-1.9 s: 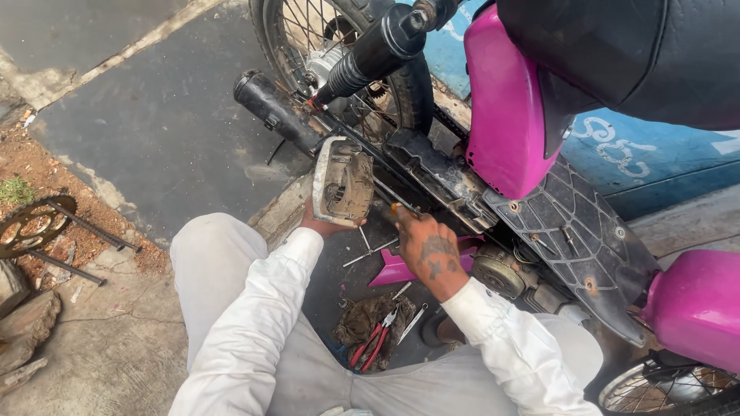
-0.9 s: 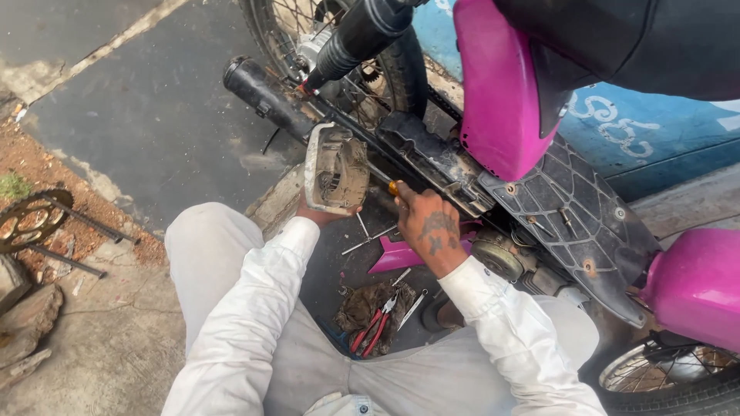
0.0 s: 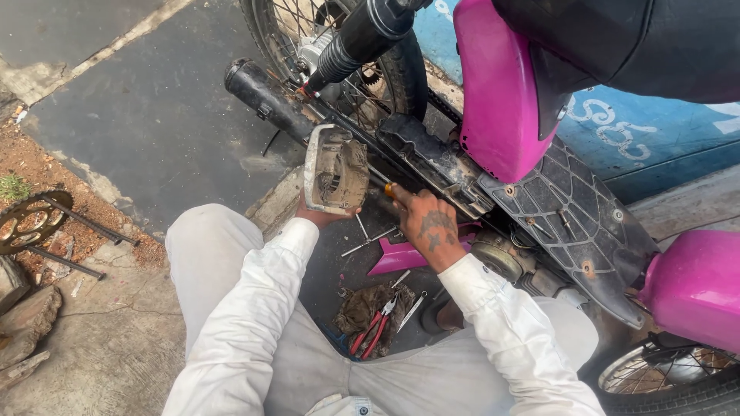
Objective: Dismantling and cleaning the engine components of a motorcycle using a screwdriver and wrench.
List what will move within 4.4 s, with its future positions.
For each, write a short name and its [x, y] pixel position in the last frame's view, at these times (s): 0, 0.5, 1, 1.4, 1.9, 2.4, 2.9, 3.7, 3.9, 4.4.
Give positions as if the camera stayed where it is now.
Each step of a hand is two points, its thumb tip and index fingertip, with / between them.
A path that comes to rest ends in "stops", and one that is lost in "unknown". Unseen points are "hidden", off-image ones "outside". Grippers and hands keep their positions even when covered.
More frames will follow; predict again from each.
dirty gray engine fan cover: [336, 170] [337, 171] [340, 181] stops
left hand: [316, 170]/[340, 165] [313, 168]/[338, 161] [335, 197]/[331, 153] [313, 161]/[342, 160] [309, 170]/[341, 170] [312, 170]/[345, 177] [314, 172]/[342, 172] [312, 170]/[343, 170] [312, 165]/[345, 169] [320, 164]/[347, 164]
right hand: [397, 203]/[394, 186] [397, 215]/[392, 198] [403, 205]/[411, 191] [400, 204]/[405, 192] [394, 208]/[400, 194] [403, 203]/[409, 192] [392, 211]/[398, 194] [396, 209]/[402, 193] stops

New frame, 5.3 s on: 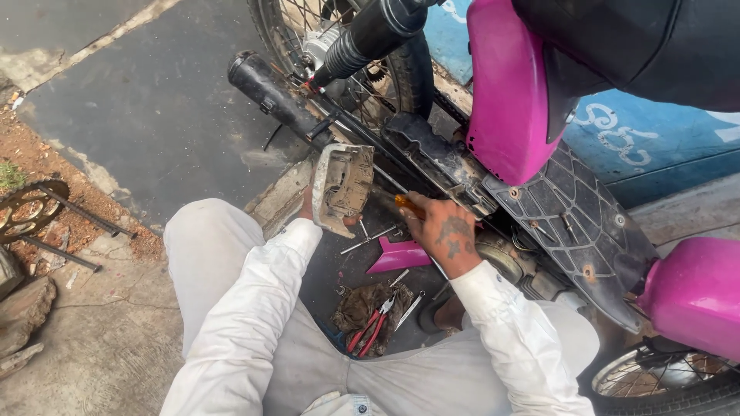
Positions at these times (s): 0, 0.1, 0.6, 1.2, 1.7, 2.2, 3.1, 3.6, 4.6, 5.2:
dirty gray engine fan cover: [343, 186] [335, 183] [341, 180] [341, 179] [342, 181] [344, 183] [356, 194] [359, 196] [345, 193] [348, 195]
left hand: [314, 166]/[347, 169] [316, 167]/[347, 170] [317, 171]/[346, 172] [319, 174]/[347, 174] [319, 175]/[346, 172] [320, 174]/[348, 173] [358, 224]/[346, 158] [359, 228]/[347, 159] [358, 221]/[342, 159] [336, 178]/[341, 159]
right hand: [401, 212]/[408, 194] [393, 211]/[398, 193] [405, 213]/[413, 194] [394, 213]/[397, 196] [407, 211]/[413, 192] [394, 210]/[400, 194] [418, 205]/[423, 190] [404, 211]/[406, 197] [411, 211]/[424, 202] [417, 207]/[428, 200]

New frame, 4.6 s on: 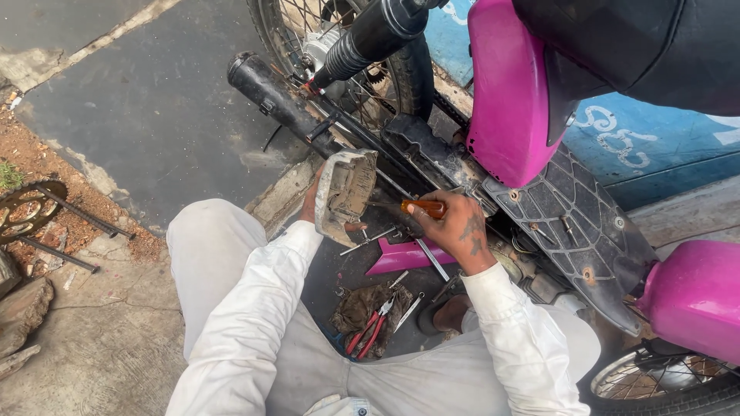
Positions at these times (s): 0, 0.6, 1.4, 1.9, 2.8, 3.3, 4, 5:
orange-handled screwdriver: [406, 206] [408, 204] [405, 205] [405, 208] [392, 214] [397, 200] [392, 206] [396, 211]
left hand: [357, 220]/[341, 158] [335, 177]/[340, 158] [358, 228]/[344, 160] [324, 175]/[348, 172] [321, 168]/[347, 169] [323, 172]/[348, 170] [317, 169]/[347, 171] [337, 185]/[337, 160]
right hand: [410, 210]/[423, 201] [416, 207]/[427, 200] [413, 213]/[423, 199] [412, 219]/[421, 200] [396, 228]/[405, 210] [403, 211]/[413, 196] [398, 219]/[405, 201] [405, 219]/[412, 206]

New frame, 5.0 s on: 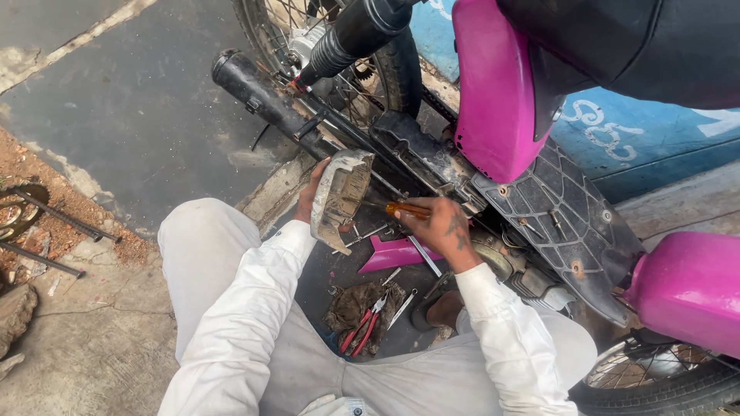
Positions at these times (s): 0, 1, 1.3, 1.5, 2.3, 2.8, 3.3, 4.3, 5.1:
dirty gray engine fan cover: [340, 196] [345, 195] [343, 200] [343, 201] [357, 190] [359, 198] [349, 208] [315, 191] [261, 189]
orange-handled screwdriver: [391, 208] [393, 205] [404, 210] [400, 210] [412, 201] [414, 196] [409, 194] [409, 201] [415, 200]
left hand: [331, 182]/[331, 157] [327, 163]/[341, 161] [335, 163]/[344, 179] [354, 216]/[342, 166] [346, 244]/[322, 153] [287, 167]/[339, 160] [333, 173]/[345, 184] [306, 181]/[270, 179] [285, 191]/[250, 186]
right hand: [399, 216]/[407, 203] [401, 215]/[411, 199] [414, 217]/[418, 209] [410, 214]/[417, 204] [427, 200]/[433, 195] [426, 198]/[432, 190] [415, 207]/[419, 190] [411, 214]/[416, 196] [415, 211]/[422, 194]

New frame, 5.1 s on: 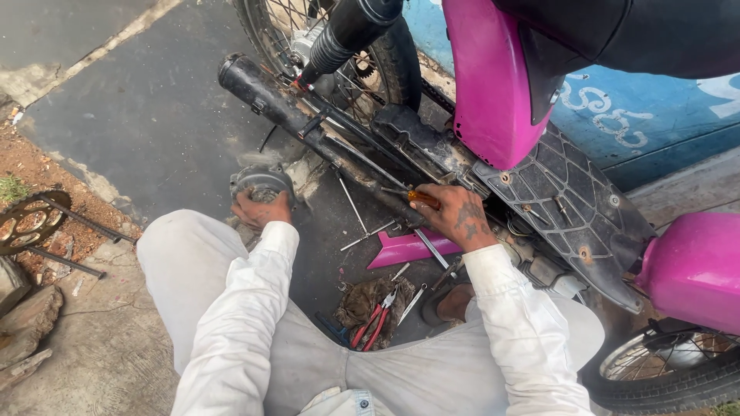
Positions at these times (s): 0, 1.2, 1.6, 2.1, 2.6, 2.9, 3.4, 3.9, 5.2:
dirty gray engine fan cover: [262, 194] [307, 177] [326, 174] [330, 195] [324, 186] [338, 189] [341, 190] [334, 172] [312, 169]
orange-handled screwdriver: [412, 195] [418, 184] [412, 176] [390, 201] [409, 184] [420, 179] [399, 191] [407, 187] [389, 187]
left hand: [285, 195]/[251, 192] [276, 198]/[260, 168] [293, 187]/[280, 152] [270, 177]/[298, 171] [295, 183]/[291, 169] [307, 174]/[308, 168] [302, 177]/[313, 172] [315, 182]/[299, 161] [304, 184]/[287, 177]
right hand: [412, 206]/[418, 189] [428, 184]/[435, 176] [431, 184]/[428, 171] [394, 213]/[403, 190] [419, 190]/[424, 177] [442, 185]/[440, 176] [408, 199]/[416, 182] [421, 191]/[425, 179] [400, 196]/[408, 180]

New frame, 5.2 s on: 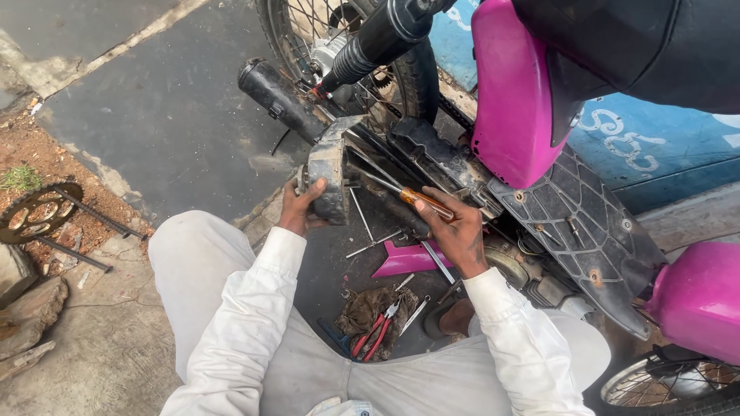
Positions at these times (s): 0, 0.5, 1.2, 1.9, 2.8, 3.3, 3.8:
dirty gray engine fan cover: [328, 171] [323, 177] [306, 149] [329, 170] [342, 185] stops
orange-handled screwdriver: [406, 194] [391, 208] [428, 178] [398, 209] [400, 198] [397, 202] [404, 202]
left hand: [320, 185]/[302, 178] [309, 183]/[321, 178] [292, 204]/[300, 149] [336, 195]/[310, 167] [354, 214]/[339, 189] [354, 212]/[331, 189] [352, 213]/[328, 191]
right hand: [417, 204]/[425, 188] [406, 220]/[408, 207] [448, 192]/[451, 179] [410, 219]/[413, 202] [403, 211]/[411, 194] [400, 211]/[408, 201] [407, 206]/[415, 197]

